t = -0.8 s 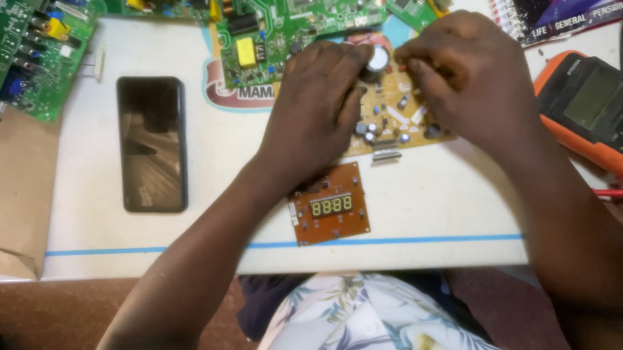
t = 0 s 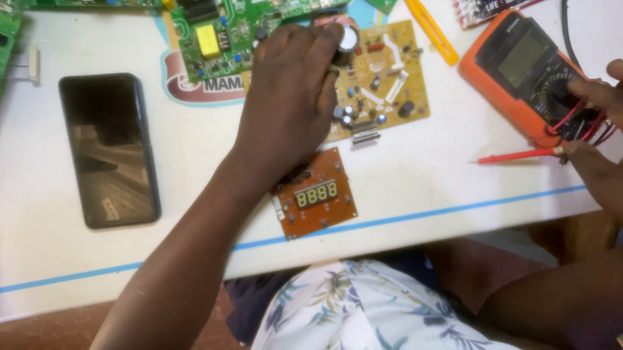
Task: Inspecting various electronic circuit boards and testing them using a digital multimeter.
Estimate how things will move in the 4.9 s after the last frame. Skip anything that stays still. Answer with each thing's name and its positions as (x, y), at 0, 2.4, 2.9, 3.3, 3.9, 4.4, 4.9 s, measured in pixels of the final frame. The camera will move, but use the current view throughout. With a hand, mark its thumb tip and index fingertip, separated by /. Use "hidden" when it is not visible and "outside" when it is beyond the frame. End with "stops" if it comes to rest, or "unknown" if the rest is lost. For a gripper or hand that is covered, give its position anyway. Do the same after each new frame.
orange digital multimeter: (533, 80) (490, 81) (471, 136) outside (529, 94) (490, 83) (490, 83)
red test probe: (521, 156) outside hidden hidden hidden outside (416, 85)
black test probe: hidden outside hidden hidden hidden (622, 26) (489, 101)
tan circuit board with large capacitor: (355, 86) (330, 78) stops
left hand: (326, 77)/(339, 30) (359, 187)/(403, 129) (345, 128)/(408, 79) (360, 78)/(341, 14) (412, 156)/(421, 153) (347, 79)/(370, 81) (431, 157)/(452, 126)
right hand: (567, 145)/(575, 84) outside unknown

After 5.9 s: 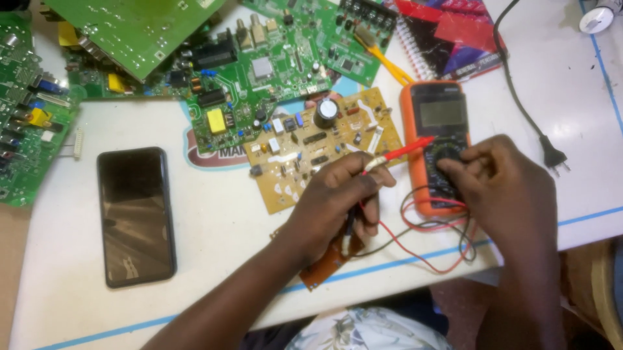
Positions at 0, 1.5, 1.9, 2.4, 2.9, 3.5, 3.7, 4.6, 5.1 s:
orange digital multimeter: (440, 148) (441, 148) (440, 148) (448, 169) stops
red test probe: (401, 152) (388, 146) (390, 147) (415, 103) (385, 118) (429, 79) (392, 103) (355, 193) (374, 178)
black test probe: (349, 224) (340, 230) (339, 231) (324, 187) (309, 160) (328, 143) (296, 116) (283, 168) (290, 132)
left hand: (380, 175)/(388, 184) (373, 171)/(384, 178) (376, 173)/(386, 181) (337, 179)/(364, 154) (314, 131)/(313, 122) (337, 133)/(334, 104) (330, 124)/(340, 101) (323, 180)/(320, 164) (326, 169)/(321, 153)
right hand: (445, 165)/(466, 163) (444, 170)/(460, 168) (444, 173)/(456, 166) (411, 129)/(408, 118) (364, 137)/(354, 134) (398, 92)/(376, 98) (377, 111)/(354, 107) (337, 201)/(325, 190) (349, 187)/(336, 179)

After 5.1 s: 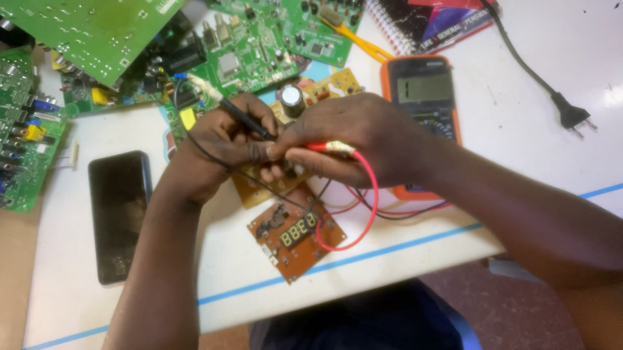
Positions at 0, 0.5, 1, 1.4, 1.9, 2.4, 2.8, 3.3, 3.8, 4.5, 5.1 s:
red test probe: (316, 147) (348, 77) (346, 123) (343, 129) (315, 159) (322, 136) (337, 106) (329, 118) (320, 133) (319, 126) (319, 124)
black test probe: (237, 113) (246, 96) (266, 142) (271, 146) (265, 148) (260, 147) (261, 147) (265, 150) (258, 147) stops
tan circuit board with large capacitor: (297, 126) (297, 126) (297, 126) (297, 126) (305, 135) (298, 146) stops
left hand: (281, 148)/(274, 132) (281, 133)/(273, 122) (295, 141)/(306, 131) (296, 157)/(300, 147) (297, 163)/(293, 155) (290, 160)/(287, 155) (293, 164)/(288, 155) (300, 168)/(294, 161) (294, 166)/(286, 161) stops
right hand: (289, 159)/(275, 152) (316, 104)/(307, 111) (330, 140)/(327, 144) (324, 145)/(324, 152) (299, 169)/(298, 157) (301, 144)/(312, 165) (314, 119)/(316, 131) (307, 128)/(311, 137) (306, 143)/(314, 149) (296, 132)/(309, 150) (297, 133)/(306, 148)

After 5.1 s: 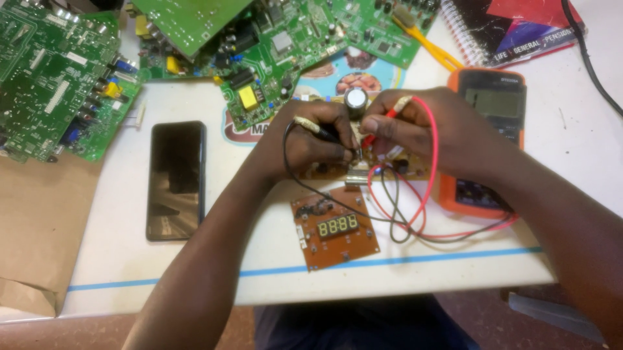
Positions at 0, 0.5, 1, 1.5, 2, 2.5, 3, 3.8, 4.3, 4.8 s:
red test probe: (387, 119) (389, 116) (388, 118) (395, 122) (390, 125) (392, 123) (393, 125) (405, 112) (396, 116) (394, 120)
left hand: (353, 155)/(350, 149) (354, 154)/(350, 149) (354, 156)/(349, 150) (350, 146)/(346, 139) (356, 149)/(348, 143) (355, 150)/(348, 142) (358, 149)/(353, 140) (351, 154)/(352, 136) (351, 158)/(352, 149) (350, 155)/(348, 148)
right hand: (365, 125)/(367, 142) (366, 124)/(370, 142) (364, 123)/(373, 143) (372, 129)/(379, 146) (366, 128)/(382, 152) (367, 129)/(380, 155) (369, 129)/(378, 152) (376, 110)/(383, 132) (372, 122)/(379, 142) (370, 130)/(367, 142)

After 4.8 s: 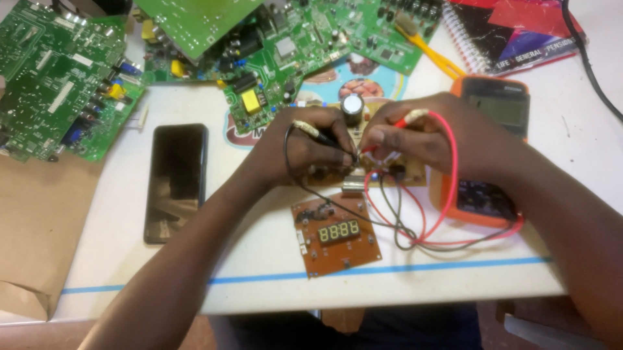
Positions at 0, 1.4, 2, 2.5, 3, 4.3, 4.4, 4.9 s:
red test probe: (394, 128) (389, 155) (385, 155) (387, 154) (392, 155) (396, 150) (399, 144) (393, 148)
black test probe: (323, 139) (300, 144) (304, 148) (303, 147) (306, 147) (301, 151) (297, 147) (305, 156)
left hand: (350, 163)/(348, 156) (330, 161)/(325, 154) (334, 164)/(325, 161) (335, 165)/(326, 160) (339, 166)/(330, 161) (329, 169)/(324, 163) (326, 167)/(323, 162) (337, 178)/(330, 170)
right hand: (370, 138)/(367, 151) (364, 163)/(360, 173) (365, 162)/(359, 174) (370, 159)/(361, 173) (366, 162)/(361, 172) (369, 157)/(360, 171) (369, 152)/(360, 165) (367, 152)/(358, 164)

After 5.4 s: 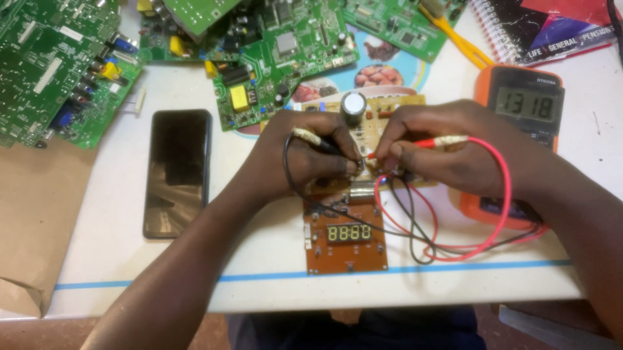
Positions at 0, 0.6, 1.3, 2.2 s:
red test probe: (421, 145) (421, 144) (410, 117) (410, 126)
left hand: (358, 170)/(352, 163) (358, 169)/(353, 161) (351, 147)/(346, 140) (352, 148)/(346, 141)
right hand: (397, 151)/(380, 161) (395, 148)/(382, 162) (392, 135)/(380, 127) (392, 140)/(378, 135)

